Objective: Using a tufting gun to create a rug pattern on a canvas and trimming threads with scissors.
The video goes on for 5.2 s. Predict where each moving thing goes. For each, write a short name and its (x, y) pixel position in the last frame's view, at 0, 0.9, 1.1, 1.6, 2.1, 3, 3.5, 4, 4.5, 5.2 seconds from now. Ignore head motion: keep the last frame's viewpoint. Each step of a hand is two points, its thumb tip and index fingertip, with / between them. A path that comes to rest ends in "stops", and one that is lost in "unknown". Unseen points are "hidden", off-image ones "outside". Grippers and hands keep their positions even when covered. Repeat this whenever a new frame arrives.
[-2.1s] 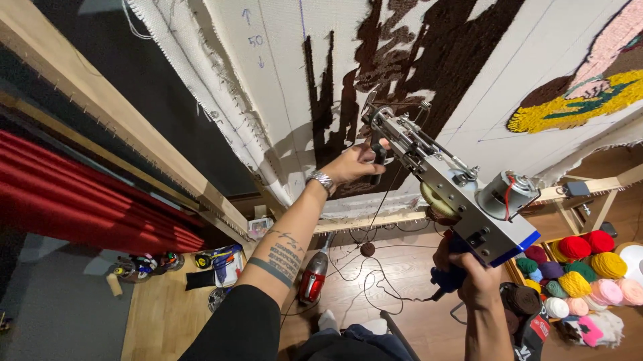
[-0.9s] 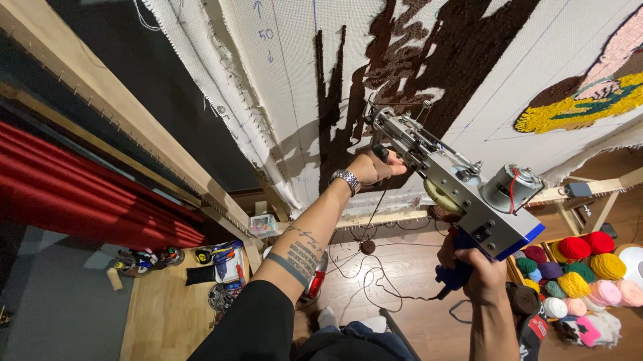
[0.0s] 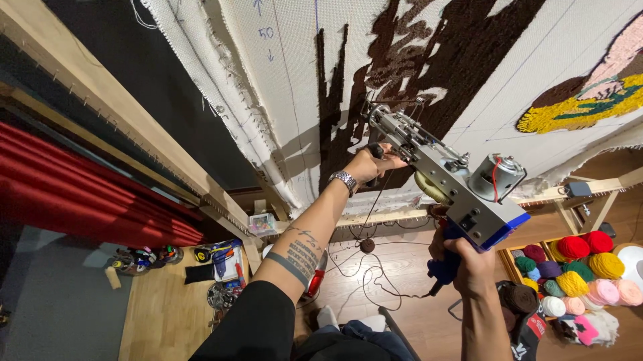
silver and blue tufting gun: (452, 185) (432, 177) (423, 177) (417, 177) (417, 175) (436, 176) (478, 187) (492, 193) (480, 191) (420, 176)
left hand: (405, 163)/(390, 162) (391, 151)/(383, 153) (384, 153)/(374, 157) (382, 148)/(353, 136) (382, 143)/(367, 148) (397, 143)/(389, 146) (416, 148)/(405, 155) (429, 152)/(422, 161) (416, 161)/(417, 166) (355, 175)/(362, 180)
right hand: (450, 245)/(443, 227) (426, 232)/(423, 212) (414, 226)/(416, 213) (405, 223)/(408, 212) (404, 223)/(407, 211) (427, 227)/(427, 202) (472, 252)/(467, 239) (484, 263)/(477, 243) (481, 259)/(474, 245) (464, 210)/(458, 202)

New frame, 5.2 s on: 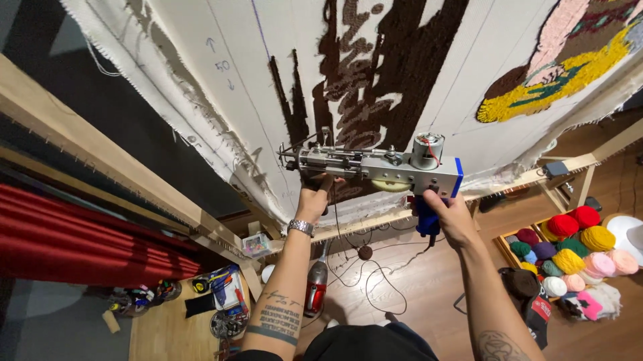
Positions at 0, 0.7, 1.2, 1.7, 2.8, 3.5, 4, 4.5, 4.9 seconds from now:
silver and blue tufting gun: (390, 168) (460, 213) (607, 344) outside outside outside outside outside outside
left hand: (331, 175)/(338, 179) (396, 213)/(396, 220) (514, 281)/(512, 286) outside outside outside outside outside (574, 293)/(573, 285)
right hand: (431, 194)/(427, 188) (514, 237)/(472, 239) outside outside outside outside outside outside (613, 310)/(599, 299)

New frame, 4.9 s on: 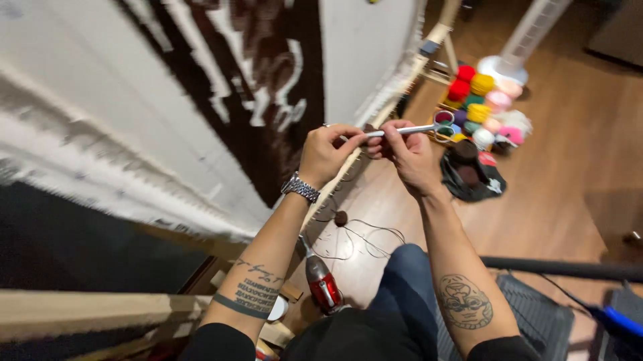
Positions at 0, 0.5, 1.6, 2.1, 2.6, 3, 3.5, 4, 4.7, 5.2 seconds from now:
small steel scissors: (410, 129) (245, 64) (172, 44) (165, 45) (172, 47) (173, 43) (175, 47) (172, 48) (163, 51) (172, 43)
left hand: (361, 137)/(360, 132) (210, 89)/(190, 69) (201, 85)/(130, 41) (200, 88)/(130, 43) (200, 87)/(132, 44) (204, 88)/(137, 45) (200, 89)/(133, 43) (203, 91)/(134, 45) (201, 92)/(129, 53) (203, 90)/(130, 41)
right hand: (390, 127)/(383, 128) (245, 66)/(241, 64) (177, 48)/(169, 39) (177, 49)/(168, 41) (182, 50)/(173, 42) (177, 51)/(170, 41) (174, 48)/(166, 41) (177, 49)/(168, 42) (171, 49)/(160, 40) (176, 44)/(169, 37)

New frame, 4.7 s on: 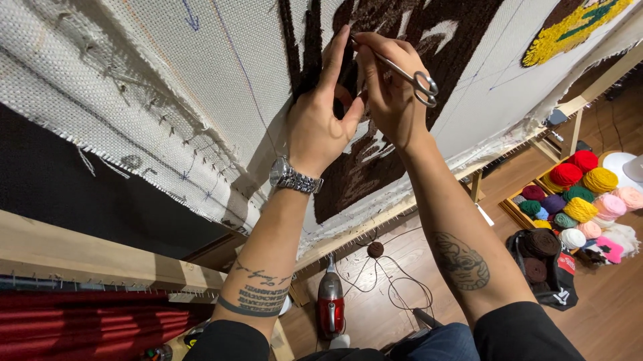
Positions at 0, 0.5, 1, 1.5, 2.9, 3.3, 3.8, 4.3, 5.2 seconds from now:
small steel scissors: (402, 72) (415, 67) (441, 74) (422, 70) (422, 69) (423, 67) (419, 69) (423, 70) (495, 116)
left hand: (362, 99)/(333, 40) (365, 99)/(342, 28) (362, 95)/(347, 53) (366, 84)/(337, 20) (355, 92)/(331, 28) (357, 92)/(333, 28) (357, 93)/(332, 29) (355, 94)/(331, 30) (390, 84)/(372, 14)
right hand: (367, 48)/(362, 34) (377, 46)/(371, 35) (433, 56)/(402, 72) (389, 53)/(386, 38) (391, 51)/(376, 47) (391, 48)/(377, 43) (389, 50)/(378, 40) (396, 51)/(382, 45) (482, 99)/(459, 103)

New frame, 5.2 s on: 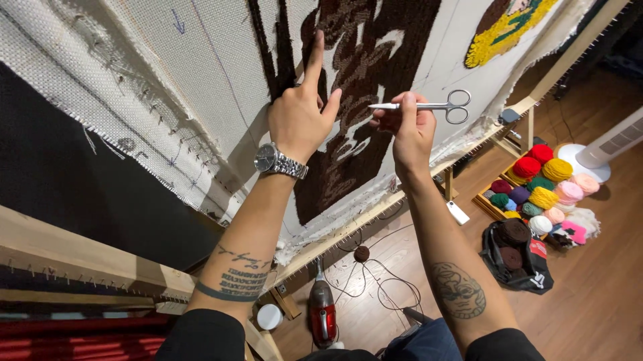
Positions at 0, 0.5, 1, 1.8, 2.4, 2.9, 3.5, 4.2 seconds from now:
small steel scissors: (426, 106) (455, 144) (440, 130) (398, 48) (402, 46) (408, 46) (408, 55) (352, 61)
left hand: (336, 90)/(311, 35) (342, 89)/(314, 35) (366, 75)/(341, 15) (351, 80)/(324, 20) (355, 80)/(327, 21) (358, 80)/(329, 20) (354, 75)/(331, 27) (352, 89)/(358, 82)
right hand: (413, 94)/(397, 99) (450, 132)/(428, 145) (423, 123)/(414, 126) (367, 32)/(363, 23) (371, 29)/(368, 24) (378, 30)/(371, 23) (380, 41)/(374, 34) (355, 94)/(345, 64)

